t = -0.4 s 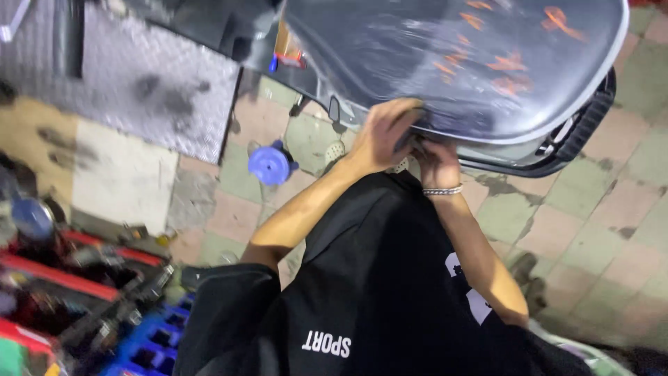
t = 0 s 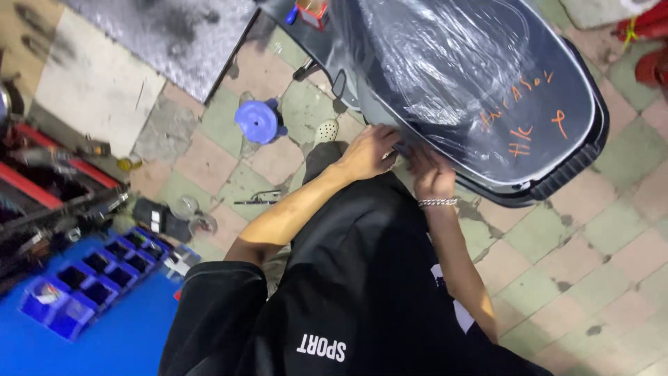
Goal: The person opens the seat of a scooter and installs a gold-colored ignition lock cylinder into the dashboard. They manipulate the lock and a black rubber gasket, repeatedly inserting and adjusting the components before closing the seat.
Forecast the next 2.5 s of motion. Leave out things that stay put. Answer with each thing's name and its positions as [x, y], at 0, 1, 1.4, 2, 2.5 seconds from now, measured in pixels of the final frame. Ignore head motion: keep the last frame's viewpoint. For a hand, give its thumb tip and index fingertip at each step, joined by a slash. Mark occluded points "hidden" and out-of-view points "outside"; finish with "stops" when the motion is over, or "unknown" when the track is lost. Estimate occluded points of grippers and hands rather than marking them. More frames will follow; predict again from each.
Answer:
small dark ignition lock with key: [392, 153] [281, 156] [232, 142] [228, 95] [220, 55]
left hand: [398, 155]/[403, 137] [285, 154]/[284, 151] [252, 148]/[246, 140] [235, 94]/[237, 93] [223, 57]/[230, 55]
right hand: [432, 149]/[422, 143] [282, 140]/[273, 144] [227, 131]/[227, 132] [266, 80]/[277, 82] [273, 64]/[269, 64]

